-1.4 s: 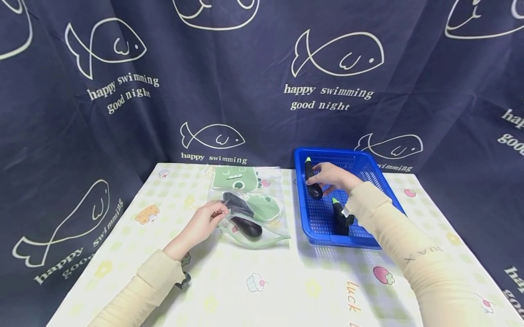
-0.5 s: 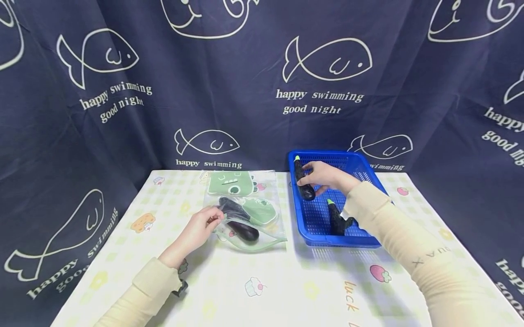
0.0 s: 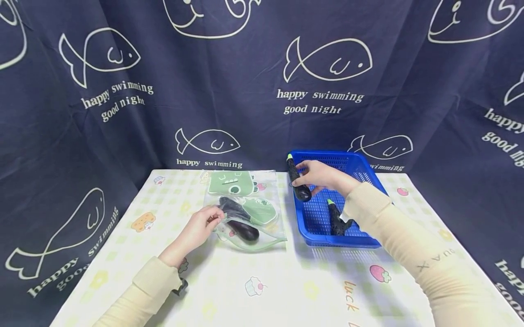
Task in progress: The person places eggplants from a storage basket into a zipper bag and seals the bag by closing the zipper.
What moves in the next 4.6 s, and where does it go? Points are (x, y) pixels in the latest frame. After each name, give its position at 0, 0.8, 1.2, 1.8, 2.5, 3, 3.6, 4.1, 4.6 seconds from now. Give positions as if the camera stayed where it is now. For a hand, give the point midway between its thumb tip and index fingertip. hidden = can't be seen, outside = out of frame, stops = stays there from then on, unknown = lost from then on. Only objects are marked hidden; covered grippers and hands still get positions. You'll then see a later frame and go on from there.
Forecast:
wrinkled dark eggplant with green stem: (297, 181) (292, 184) (287, 191) (280, 201) (274, 213) (270, 221) (266, 228) (262, 234) (259, 240)
right hand: (299, 177) (293, 181) (289, 187) (282, 196) (275, 210) (271, 218) (268, 228) (265, 235) (264, 243)

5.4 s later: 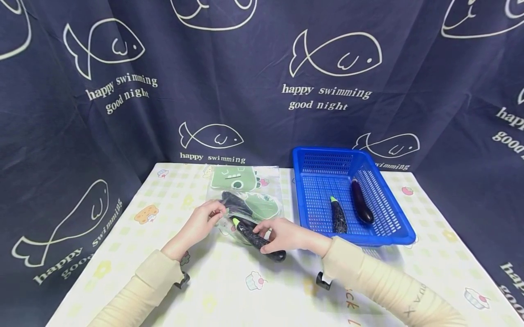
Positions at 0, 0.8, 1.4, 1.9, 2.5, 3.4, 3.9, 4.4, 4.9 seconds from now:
wrinkled dark eggplant with green stem: (257, 240) (251, 239) (248, 239) (246, 239) (245, 239) (245, 239) (247, 240) stops
right hand: (262, 244) (258, 245) (256, 246) (253, 245) (252, 247) (253, 247) (257, 252) (262, 256) (266, 255)

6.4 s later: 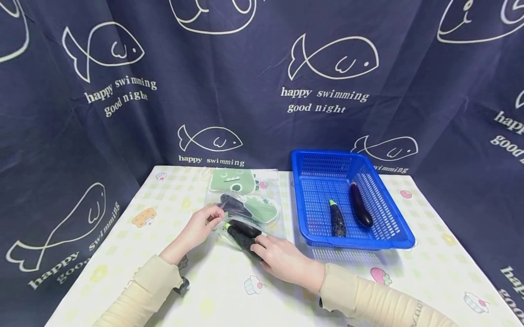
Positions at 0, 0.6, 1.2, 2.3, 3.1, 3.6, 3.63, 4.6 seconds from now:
wrinkled dark eggplant with green stem: (246, 243) (244, 241) (242, 239) (239, 234) (237, 233) stops
right hand: (261, 256) (259, 255) (256, 250) (253, 247) (252, 245) (253, 253) stops

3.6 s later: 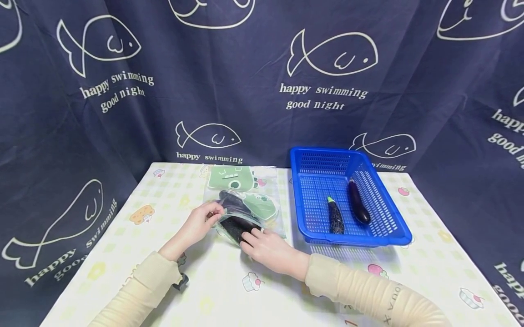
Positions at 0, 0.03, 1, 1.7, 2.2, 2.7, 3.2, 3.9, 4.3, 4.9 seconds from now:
wrinkled dark eggplant with green stem: (235, 230) (235, 230) (233, 228) (231, 224) stops
smooth dark purple eggplant: (243, 221) (243, 221) (243, 219) (243, 215) stops
right hand: (251, 250) (251, 251) (247, 249) (246, 243) (242, 244) (240, 239) (240, 233) (240, 234) (245, 242) (256, 239)

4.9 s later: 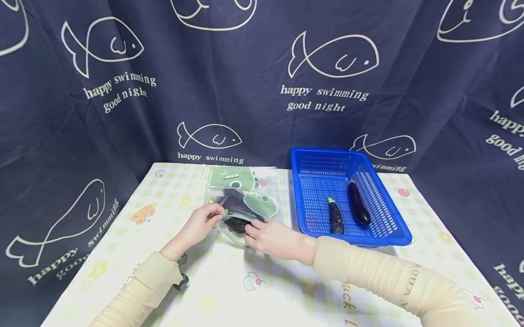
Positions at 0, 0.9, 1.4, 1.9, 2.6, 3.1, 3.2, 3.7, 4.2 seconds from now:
right hand: (257, 239) (291, 207) (305, 190) (316, 180) (325, 178) (329, 185) (330, 187) (336, 202) (334, 212)

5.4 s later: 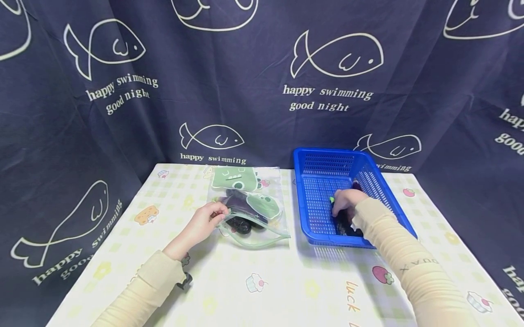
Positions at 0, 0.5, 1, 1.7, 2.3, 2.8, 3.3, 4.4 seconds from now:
wrinkled dark eggplant with green stem: (341, 218) (338, 216) (336, 214) (336, 210) (333, 206) (330, 203) (326, 202) (313, 207)
right hand: (340, 213) (337, 208) (337, 207) (335, 202) (332, 197) (327, 195) (322, 193) (306, 192)

